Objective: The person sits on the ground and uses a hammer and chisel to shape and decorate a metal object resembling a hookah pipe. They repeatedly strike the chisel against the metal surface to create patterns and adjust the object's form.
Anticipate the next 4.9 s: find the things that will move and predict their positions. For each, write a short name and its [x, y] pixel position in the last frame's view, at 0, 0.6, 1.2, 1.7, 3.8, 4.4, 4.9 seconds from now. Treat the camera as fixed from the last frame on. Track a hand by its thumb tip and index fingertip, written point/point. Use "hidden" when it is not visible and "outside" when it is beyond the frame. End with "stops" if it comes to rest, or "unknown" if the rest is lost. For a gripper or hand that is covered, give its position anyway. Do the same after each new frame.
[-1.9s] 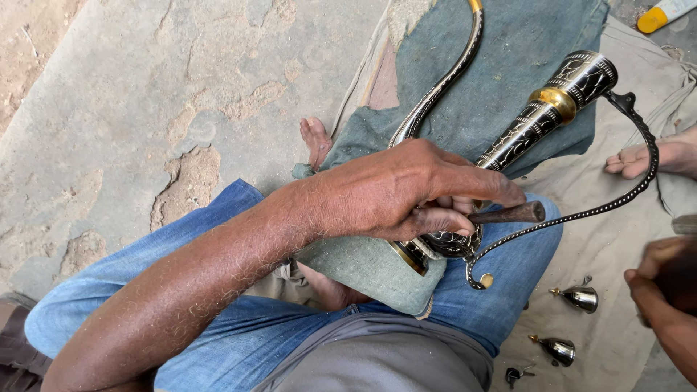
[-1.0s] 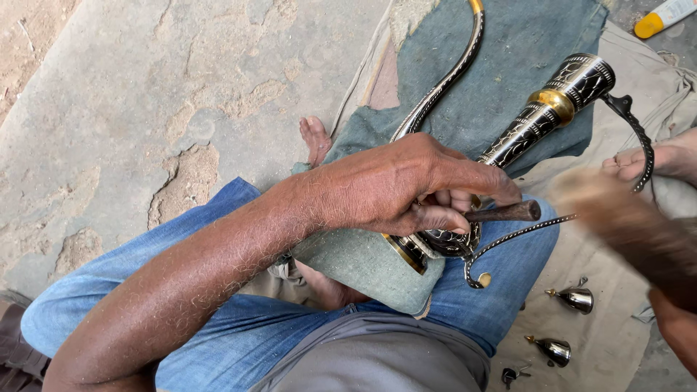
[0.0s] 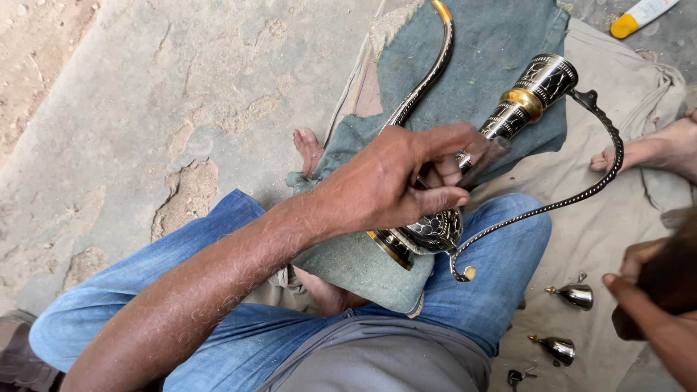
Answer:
metal chisel: [479, 167] [464, 149] [465, 149] [469, 151] hidden hidden hidden
wooden mallet stick: [667, 278] [652, 89] [576, 98] [605, 94] hidden [507, 270] [477, 244]
left hand: [465, 204]/[487, 151] [457, 186]/[467, 129] [459, 186]/[466, 130] [458, 190]/[469, 132] [369, 258]/[397, 221] [296, 304]/[330, 266] [285, 268]/[310, 239]
right hand: [610, 279]/[630, 272] [610, 204]/[599, 186] [584, 176]/[584, 159] [593, 177]/[592, 147] [485, 172]/[497, 148] [458, 223]/[472, 210] unknown

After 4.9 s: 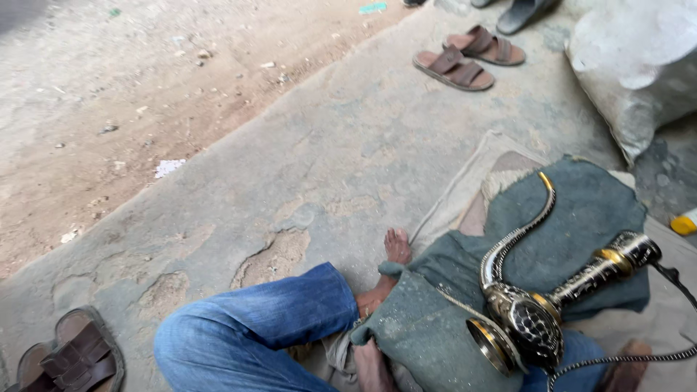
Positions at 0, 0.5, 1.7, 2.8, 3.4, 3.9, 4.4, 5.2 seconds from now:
metal chisel: hidden hidden [589, 281] [587, 277] [584, 273] [583, 271] [574, 266] [581, 270]
wooden mallet stick: [625, 368] [625, 368] outside outside outside outside outside outside
left hand: [448, 351]/[482, 332] [473, 377]/[514, 360] [577, 306]/[601, 267] [570, 301]/[596, 264] [566, 297]/[592, 260] [566, 297]/[591, 258] [566, 294]/[582, 254] [571, 295]/[591, 257]

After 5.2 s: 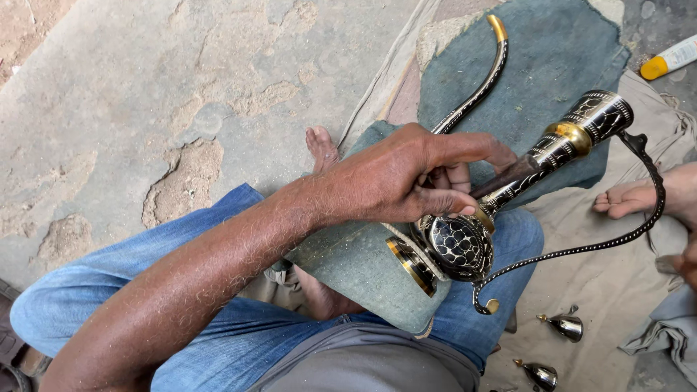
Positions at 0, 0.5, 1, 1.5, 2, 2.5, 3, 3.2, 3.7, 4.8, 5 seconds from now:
metal chisel: [499, 181] [499, 187] [429, 166] [385, 247] [396, 273] [410, 307] hidden hidden hidden [427, 362] [429, 363]
wooden mallet stick: [660, 246] [648, 207] [669, 281] [471, 337] [448, 354] hidden hidden hidden hidden hidden hidden
gray sharpening stone: [512, 321] [512, 321] [512, 321] [512, 321] [512, 321] [512, 321] [519, 336] [535, 361] [398, 314] [406, 320] [403, 321]
left hand: [482, 217]/[515, 160] [474, 217]/[518, 160] [430, 198]/[433, 153] [392, 254]/[384, 241] [403, 283]/[393, 263] [423, 347]/[417, 315] [431, 343]/[420, 311] [426, 341]/[420, 310] outside [374, 361]/[398, 306] [370, 363]/[395, 308]
right hand: [608, 224]/[587, 201] [609, 220]/[575, 191] [591, 322]/[607, 301] [454, 369]/[478, 330] outside/[461, 348] [502, 374]/[529, 358] [514, 335]/[547, 332] [518, 377]/[547, 367] outside/[436, 361] [418, 361]/[411, 346] [416, 358]/[406, 341]

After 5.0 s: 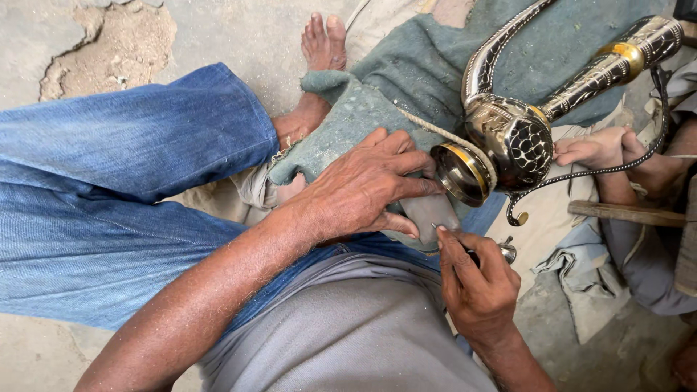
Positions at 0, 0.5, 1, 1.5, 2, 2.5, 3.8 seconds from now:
metal chisel: [460, 245] hidden hidden hidden [434, 214] hidden hidden
gray sharpening stone: [429, 213] [429, 204] [428, 201] [423, 198] [418, 196] [414, 192] [410, 186]
left hand: [411, 245]/[442, 193] [410, 242]/[441, 188] [407, 242]/[436, 187] [402, 236]/[432, 186] stops
right hand: [441, 245]/[442, 226] [435, 239]/[433, 215] [435, 237]/[431, 214] [432, 231]/[426, 207] [431, 228]/[425, 203] [425, 221]/[421, 199] [417, 220]/[414, 199]

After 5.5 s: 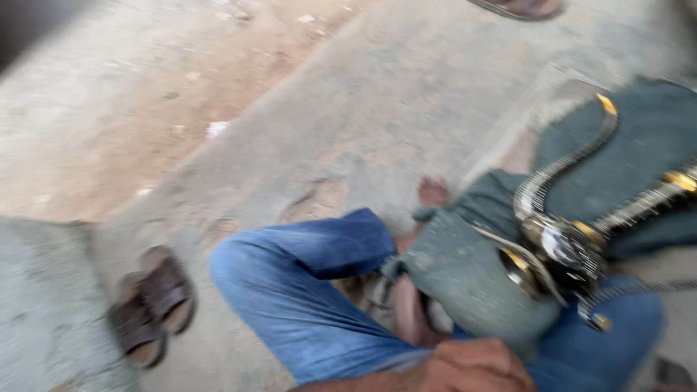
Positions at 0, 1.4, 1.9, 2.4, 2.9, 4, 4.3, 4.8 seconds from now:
metal chisel: hidden [580, 178] [621, 196] [625, 193] [620, 194] [668, 230] [679, 242] [677, 245]
wooden mallet stick: hidden [593, 325] outside outside outside outside outside outside
left hand: outside [582, 204]/[595, 177] [611, 224]/[632, 179] [615, 219]/[628, 174] [608, 225]/[620, 179] [646, 254]/[680, 219] [652, 259]/outside [646, 262]/outside
right hand: [628, 355]/[641, 331] [600, 289]/[641, 267] outside outside outside outside outside outside

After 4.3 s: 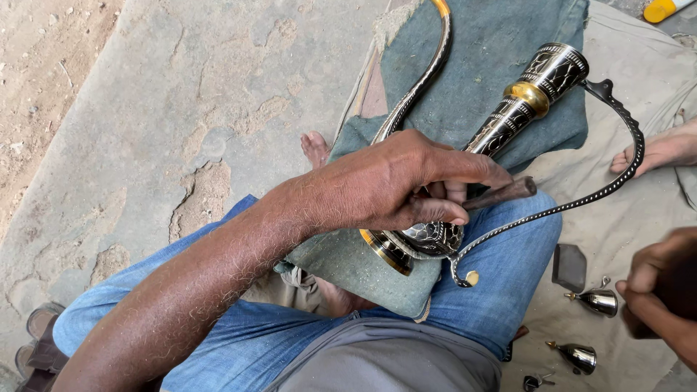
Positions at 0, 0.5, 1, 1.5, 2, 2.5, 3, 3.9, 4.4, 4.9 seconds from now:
metal chisel: [492, 197] [494, 198] [499, 200] [500, 193] [500, 194] [497, 190] [496, 190] [486, 175] [468, 179] [418, 152]
wooden mallet stick: [670, 292] [619, 234] [657, 288] [670, 256] [655, 260] [668, 276] [625, 208] hidden hidden hidden
left hand: [470, 224]/[512, 178] [468, 226]/[513, 186] [472, 228]/[521, 185] [474, 221]/[518, 173] [473, 220]/[517, 175] [474, 219]/[517, 169] [475, 219]/[516, 173] [457, 204]/[498, 156] [439, 199]/[475, 163] [408, 194]/[419, 148]
right hand: [609, 295]/[623, 292] [621, 265]/[631, 244] [617, 274]/[630, 275] [618, 266]/[625, 246] [607, 267]/[617, 240] [619, 268]/[633, 250] [622, 255]/[631, 227] [601, 195]/[607, 169] unknown

